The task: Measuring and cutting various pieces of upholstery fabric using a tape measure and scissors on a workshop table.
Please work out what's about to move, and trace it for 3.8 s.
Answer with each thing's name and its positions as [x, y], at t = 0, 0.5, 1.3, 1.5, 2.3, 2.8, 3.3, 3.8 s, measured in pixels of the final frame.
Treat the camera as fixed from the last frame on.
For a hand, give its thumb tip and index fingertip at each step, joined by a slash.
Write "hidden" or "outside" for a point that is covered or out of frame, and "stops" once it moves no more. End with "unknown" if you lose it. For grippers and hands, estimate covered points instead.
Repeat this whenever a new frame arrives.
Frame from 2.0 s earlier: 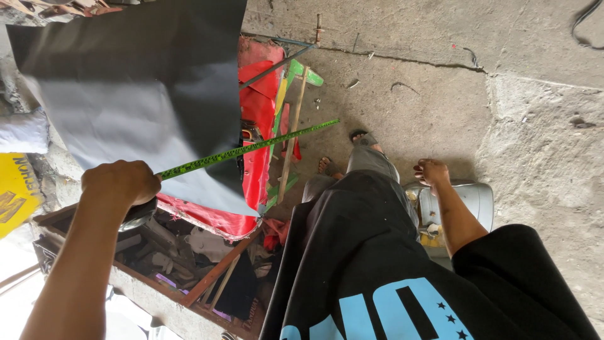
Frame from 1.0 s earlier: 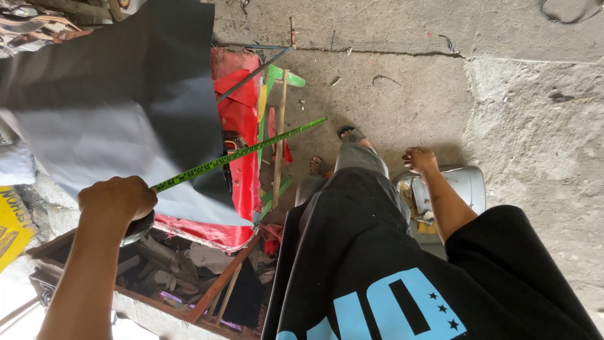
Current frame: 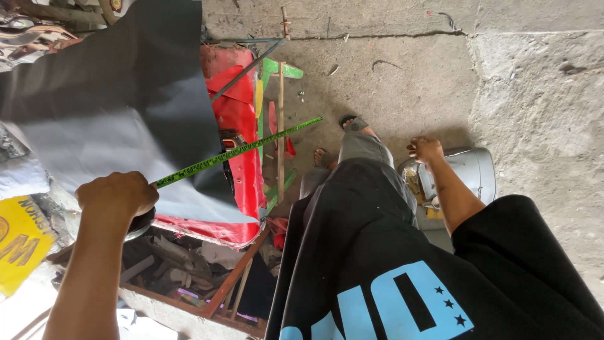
black tape measure with green blade: [140, 222] [140, 220] [142, 219] [141, 219] [218, 265] [279, 265] [271, 320] outside
left hand: [144, 191]/[138, 195] [138, 195]/[137, 201] [143, 191]/[138, 198] [142, 191]/[138, 197] [239, 228]/[250, 230] [272, 262]/[288, 257] [269, 323]/[264, 305] outside
right hand: [412, 139]/[410, 140] [417, 135]/[415, 136] [419, 139]/[417, 140] [420, 140]/[417, 141] [371, 91]/[361, 107] [177, 85]/[190, 99] [133, 196]/[146, 195] [208, 332]/[214, 329]

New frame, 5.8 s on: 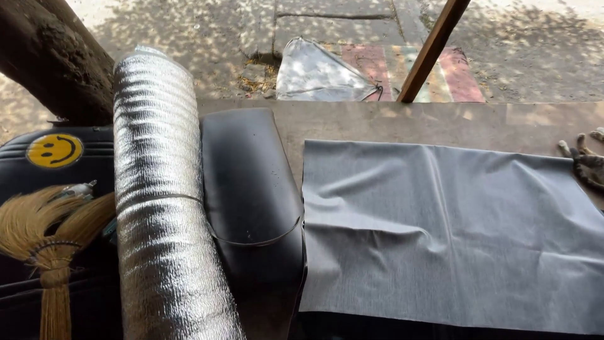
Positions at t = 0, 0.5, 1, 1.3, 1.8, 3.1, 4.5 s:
large glossy black vinyl sheet with gray backing: [448, 236] [448, 236] [448, 236] [448, 236] [455, 249] [468, 322] outside

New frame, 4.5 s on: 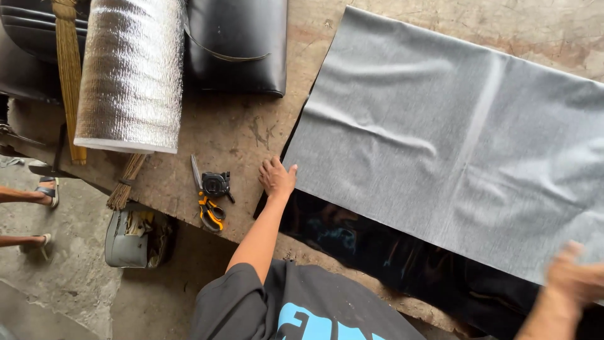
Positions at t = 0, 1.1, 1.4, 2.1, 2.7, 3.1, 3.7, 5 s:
black tape measure with green blade: [216, 184] [216, 184] [216, 184] [223, 183] [276, 240] [260, 221] [215, 160] [214, 158]
large glossy black vinyl sheet with gray backing: [453, 170] [340, 207] [340, 207] [340, 207] [340, 207] [340, 207] [340, 207] [573, 261]
left hand: [295, 166]/[276, 160] [277, 182]/[274, 184] [272, 181]/[270, 180] [225, 198]/[210, 168] [268, 258]/[281, 232] [252, 232]/[268, 219] [218, 171]/[218, 148] [320, 200]/[319, 181]
right hand: [575, 244]/outside [345, 226]/[370, 215] [344, 227]/[374, 219] [336, 224]/[365, 215] [275, 244]/[283, 237] [360, 261]/[360, 262] [469, 248]/[469, 253] outside

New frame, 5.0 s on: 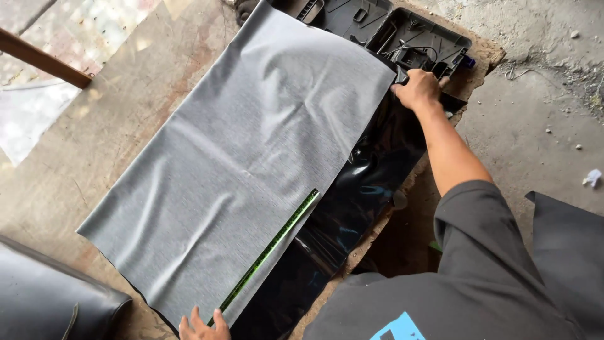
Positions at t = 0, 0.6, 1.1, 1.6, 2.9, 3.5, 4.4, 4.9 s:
large glossy black vinyl sheet with gray backing: [260, 179] [219, 207] [220, 220] [204, 230] [223, 219] [223, 219] [229, 228] [250, 221]
dark gray vinyl scrap with light backing: hidden [325, 91] [322, 89] [409, 18] hidden hidden hidden [378, 50]
left hand: [216, 312]/[196, 309] [252, 231]/[238, 225] [256, 258]/[250, 257] [245, 287]/[245, 283] [251, 328]/[247, 327] outside outside outside
right hand: [389, 85]/[407, 76] [267, 240]/[264, 230] [338, 137]/[344, 133] outside unknown

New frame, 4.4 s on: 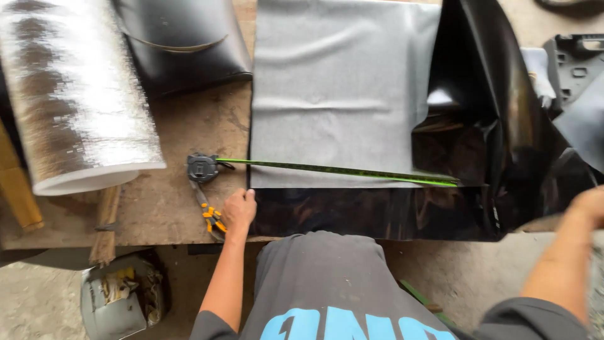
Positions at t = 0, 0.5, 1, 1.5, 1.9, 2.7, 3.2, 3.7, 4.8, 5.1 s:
black tape measure with green blade: [201, 167] [201, 167] [201, 167] [201, 167] [201, 167] [205, 162] [198, 160] [199, 158] [201, 153] [203, 153]
large glossy black vinyl sheet with gray backing: [396, 123] [397, 135] [402, 129] [428, 113] [446, 102] [383, 118] stops
left hand: [250, 190]/[248, 203] [256, 191]/[252, 198] [253, 195]/[247, 201] [251, 192]/[249, 206] [253, 193]/[250, 206] [228, 166]/[209, 149] [216, 167]/[198, 148] [214, 166]/[199, 149] [220, 161]/[200, 138] [222, 163]/[202, 139]

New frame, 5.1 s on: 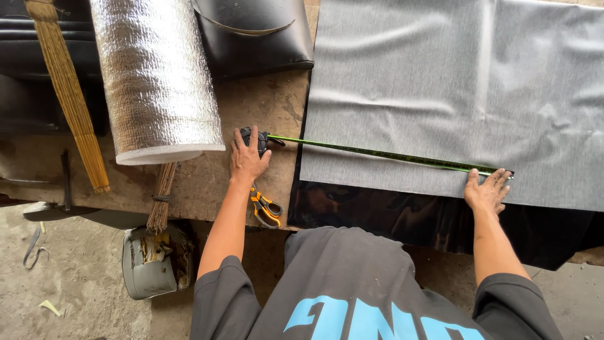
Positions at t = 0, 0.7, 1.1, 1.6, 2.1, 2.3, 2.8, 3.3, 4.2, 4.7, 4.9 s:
orange-handled scissors: [259, 200] [259, 200] [259, 200] [259, 200] [256, 198] [258, 202] [288, 242] [419, 306] [488, 312] [505, 325] [499, 327]
large glossy black vinyl sheet with gray backing: [458, 127] [458, 127] [458, 127] [458, 127] [458, 127] [458, 127] [543, 168] [578, 182] [538, 206] [516, 217] [513, 221]
left hand: [270, 152]/[253, 126] [270, 160]/[251, 135] [268, 157]/[246, 138] [264, 179]/[241, 165] [272, 216]/[253, 210] [273, 218]/[257, 216] [296, 250]/[296, 251] [420, 324]/[419, 330] outside/[479, 336] outside outside
right hand: [476, 168]/[504, 171] [475, 168]/[506, 170] [476, 169]/[509, 173] [477, 178]/[509, 183] [450, 222]/[472, 221] [447, 227]/[474, 224] [508, 246]/[540, 255] [523, 255]/[525, 262] [499, 253]/[495, 258] stops

